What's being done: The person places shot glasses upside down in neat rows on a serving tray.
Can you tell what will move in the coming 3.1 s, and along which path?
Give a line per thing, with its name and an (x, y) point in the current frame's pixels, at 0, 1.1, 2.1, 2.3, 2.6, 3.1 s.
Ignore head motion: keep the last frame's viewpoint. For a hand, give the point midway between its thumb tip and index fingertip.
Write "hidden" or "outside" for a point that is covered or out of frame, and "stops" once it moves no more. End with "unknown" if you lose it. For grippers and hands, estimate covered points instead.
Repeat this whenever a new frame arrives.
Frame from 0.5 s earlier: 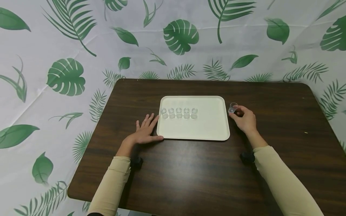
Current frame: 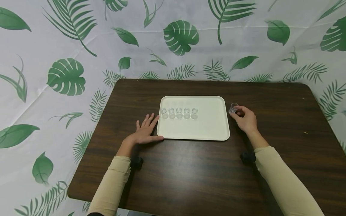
clear shot glass: (234, 109) (231, 103) (204, 114) stops
right hand: (235, 111) (233, 104) (205, 110) stops

